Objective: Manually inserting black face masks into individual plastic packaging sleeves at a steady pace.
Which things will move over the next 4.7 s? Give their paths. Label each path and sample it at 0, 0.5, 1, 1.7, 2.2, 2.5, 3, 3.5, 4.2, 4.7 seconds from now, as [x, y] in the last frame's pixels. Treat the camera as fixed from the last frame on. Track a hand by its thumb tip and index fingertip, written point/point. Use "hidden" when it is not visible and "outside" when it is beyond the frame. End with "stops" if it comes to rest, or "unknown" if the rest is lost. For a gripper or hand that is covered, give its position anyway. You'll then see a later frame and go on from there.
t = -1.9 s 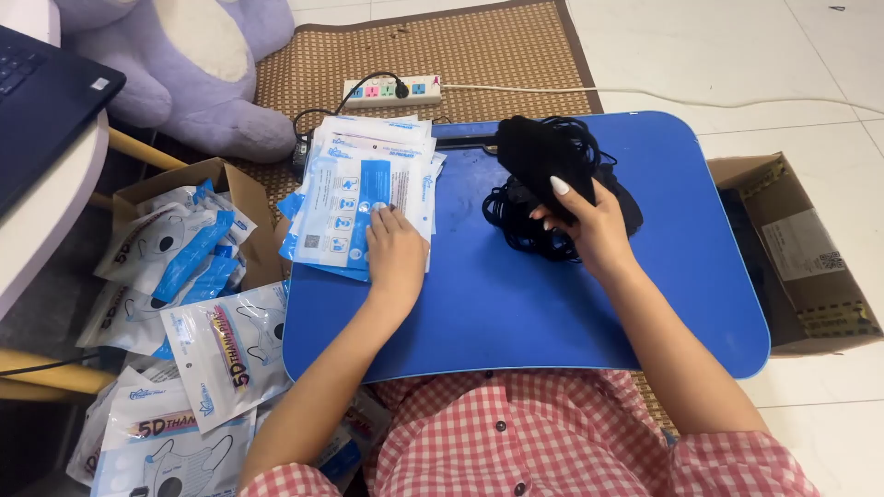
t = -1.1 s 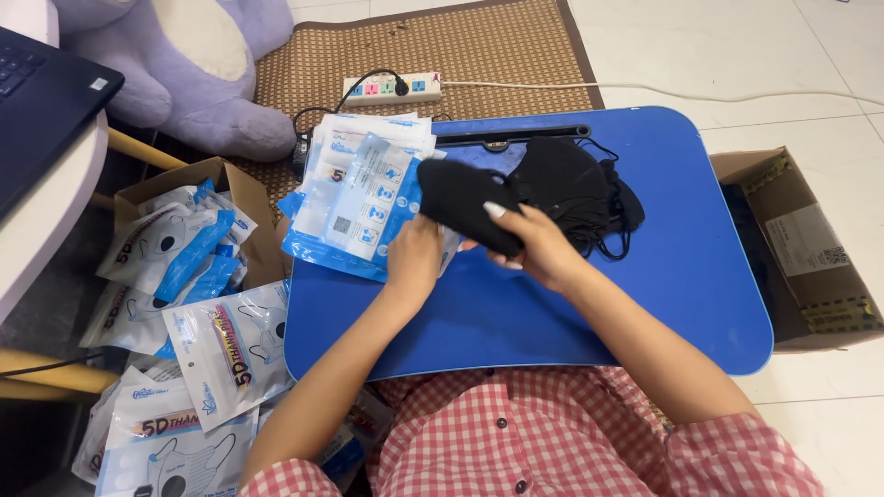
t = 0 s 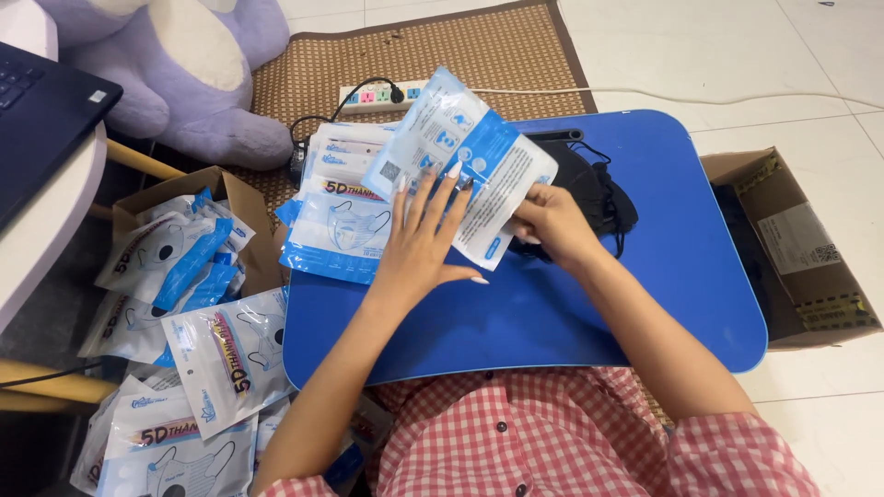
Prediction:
white and blue plastic mask sleeve: [460, 168] [441, 147] [457, 262] stops
pile of black face masks: [586, 191] [586, 191] [586, 191] [571, 174] [551, 210] [513, 217] stops
bundle of black face masks: hidden hidden hidden hidden [511, 190] [484, 170] [414, 155] [422, 154] stops
left hand: [479, 270]/[470, 189] [390, 159]/[408, 159] [404, 197]/[393, 176] [468, 177]/[475, 143] [482, 186]/[485, 181] [439, 161]/[440, 146] [398, 152]/[403, 149] [404, 150]/[411, 144] stops
right hand: [507, 202]/[506, 201] [558, 144]/[583, 94] [564, 183]/[602, 151] [589, 173]/[602, 121] [557, 155]/[554, 124] [577, 149]/[570, 133] [491, 244]/[490, 185] [501, 233]/[496, 191] [511, 227]/[502, 193] [519, 231]/[503, 200]

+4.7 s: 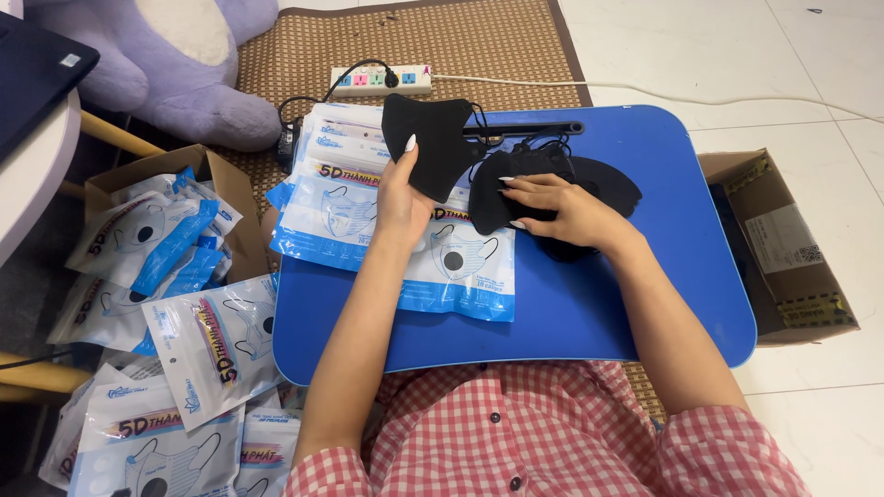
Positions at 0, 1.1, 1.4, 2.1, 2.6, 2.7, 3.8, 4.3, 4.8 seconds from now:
bundle of black face masks: [431, 142] [434, 141] [492, 168] [421, 138] [423, 139] [422, 138] [453, 148] [415, 138] [422, 140]
left hand: [413, 140]/[419, 136] [417, 142]/[426, 138] [458, 167]/[471, 169] [419, 153]/[419, 149] [421, 153]/[421, 147] [421, 152]/[422, 147] [440, 159]/[437, 152] [408, 149]/[403, 143] [416, 150]/[410, 143]
right hand: [519, 225]/[505, 194] [629, 129]/[610, 130] [542, 165]/[540, 155] [516, 208]/[514, 163] [531, 180]/[525, 172] [562, 156]/[556, 151] [570, 145]/[568, 116] [509, 220]/[504, 186] [509, 226]/[504, 185]

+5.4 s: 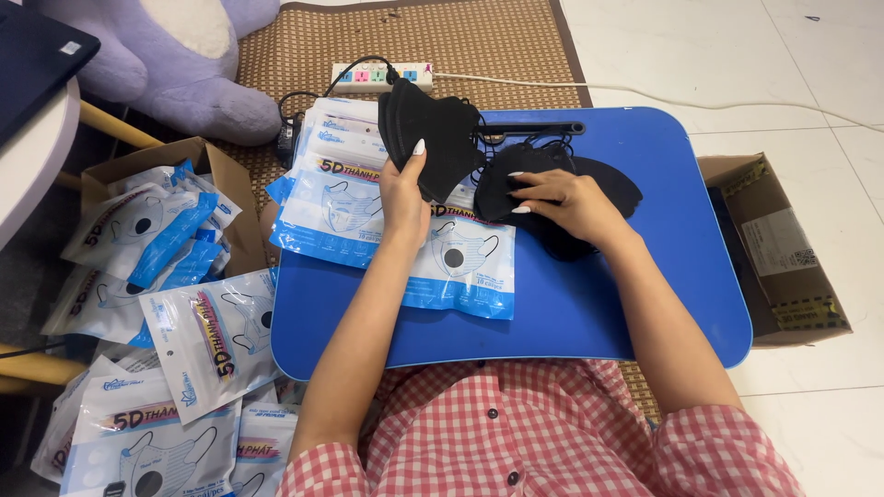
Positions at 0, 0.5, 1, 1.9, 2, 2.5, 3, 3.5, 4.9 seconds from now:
bundle of black face masks: [431, 138] [432, 138] [437, 138] [497, 173] [508, 176] [507, 186] [495, 163] [498, 157] [426, 141]
left hand: [423, 145]/[420, 139] [424, 145]/[421, 140] [430, 145]/[429, 140] [469, 165]/[481, 161] [467, 163]/[476, 161] [499, 177]/[494, 172] [463, 156]/[468, 146] [486, 169]/[487, 156] [433, 149]/[420, 145]
right hand: [519, 207]/[516, 194] [538, 217]/[523, 185] [572, 171]/[563, 155] [529, 185]/[528, 172] [541, 170]/[533, 167] [575, 152]/[557, 151] [533, 179]/[539, 179] [523, 178]/[531, 179] [536, 194]/[527, 181]

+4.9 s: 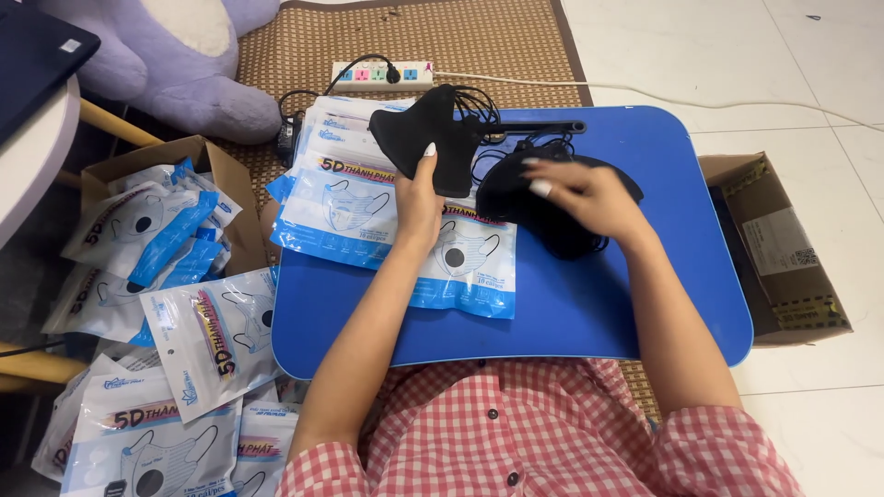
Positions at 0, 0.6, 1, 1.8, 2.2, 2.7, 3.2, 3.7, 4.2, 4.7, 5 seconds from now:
bundle of black face masks: [428, 138] [498, 179] [493, 174] [434, 145] [436, 146] [438, 148] [502, 182] [432, 144] [434, 147] [509, 184] [486, 173]
left hand: [435, 145]/[422, 142] [483, 183]/[489, 188] [501, 171]/[487, 179] [425, 141]/[416, 152] [424, 144]/[416, 155] [429, 143]/[421, 153] [476, 169]/[490, 180] [430, 150]/[426, 153] [434, 150]/[424, 154] [484, 171]/[494, 182] [488, 170]/[476, 179]
right hand: [538, 191]/[529, 179] [546, 164]/[540, 162] [550, 152]/[549, 141] [522, 225]/[516, 179] [529, 226]/[522, 180] [572, 163]/[570, 176] [536, 180]/[535, 169] [536, 195]/[537, 149] [537, 197]/[525, 177] [542, 170]/[536, 174] [546, 158]/[541, 137]

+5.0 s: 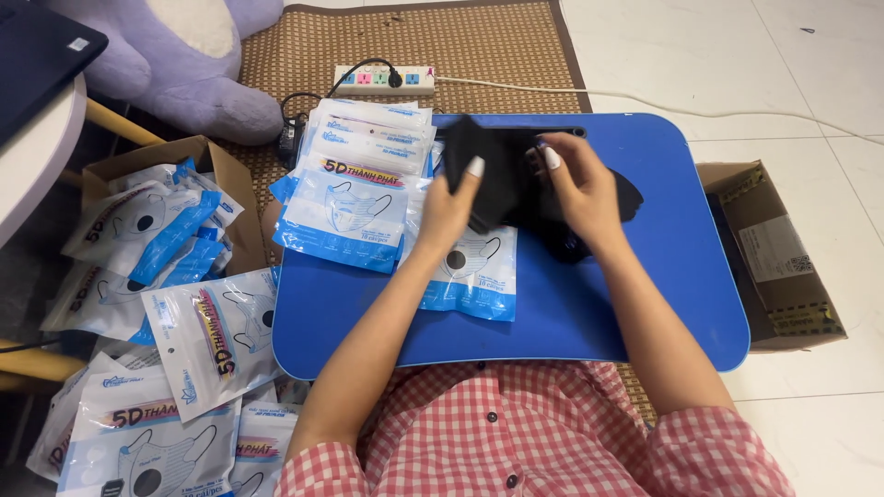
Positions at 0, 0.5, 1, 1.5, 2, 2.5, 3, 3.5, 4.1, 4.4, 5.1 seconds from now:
bundle of black face masks: [486, 171] [444, 147] [451, 149] [505, 185] [441, 145] [448, 146] [513, 183] [506, 166] [440, 139] [443, 139] [496, 171]
left hand: [489, 167]/[477, 176] [438, 148]/[438, 155] [445, 147]/[443, 155] [484, 170]/[494, 187] [433, 149]/[433, 151] [437, 151]/[439, 154] [489, 175]/[497, 187] [487, 181]/[487, 155] [436, 145]/[427, 143] [438, 145]/[430, 145] [472, 158]/[484, 169]
right hand: [546, 155]/[542, 135] [527, 220]/[525, 179] [598, 138]/[593, 138] [531, 183]/[531, 171] [525, 224]/[529, 166] [565, 165]/[564, 163] [556, 158]/[553, 166] [539, 170]/[537, 124] [526, 252]/[531, 174] [543, 216]/[529, 183] [524, 198]/[500, 182]

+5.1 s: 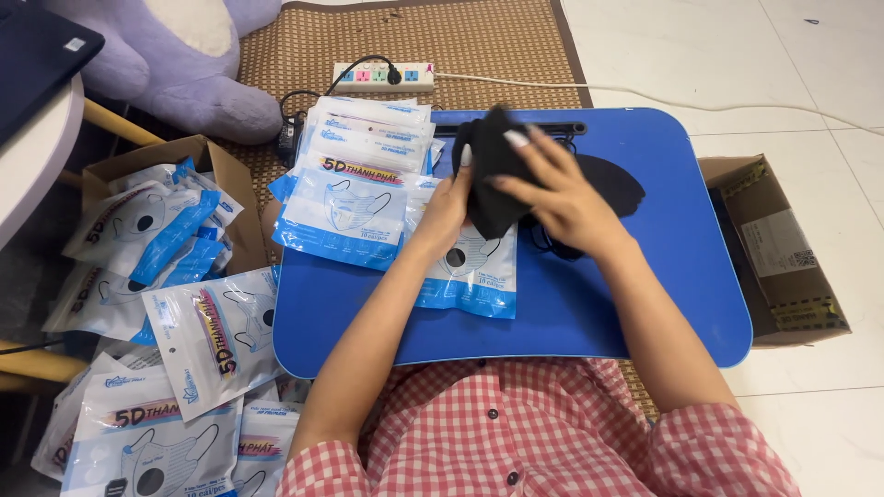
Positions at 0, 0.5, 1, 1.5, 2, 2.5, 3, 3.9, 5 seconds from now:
bundle of black face masks: [495, 170] [511, 166] [516, 181] [545, 175] [547, 178] [521, 156] [522, 141] [517, 155] [510, 161]
left hand: [470, 158]/[483, 168] [499, 180]/[503, 155] [507, 202]/[505, 174] [509, 195]/[509, 165] [508, 188]/[510, 174] [490, 165]/[489, 148] [498, 171]/[489, 139] [467, 179]/[466, 153] [477, 176]/[481, 159]
right hand: [522, 197]/[498, 181] [541, 177]/[559, 106] [507, 194]/[518, 145] [557, 170]/[561, 136] [545, 176]/[555, 126] [553, 147]/[575, 108] [523, 171]/[525, 170] [522, 180]/[526, 160] [551, 153]/[547, 181]

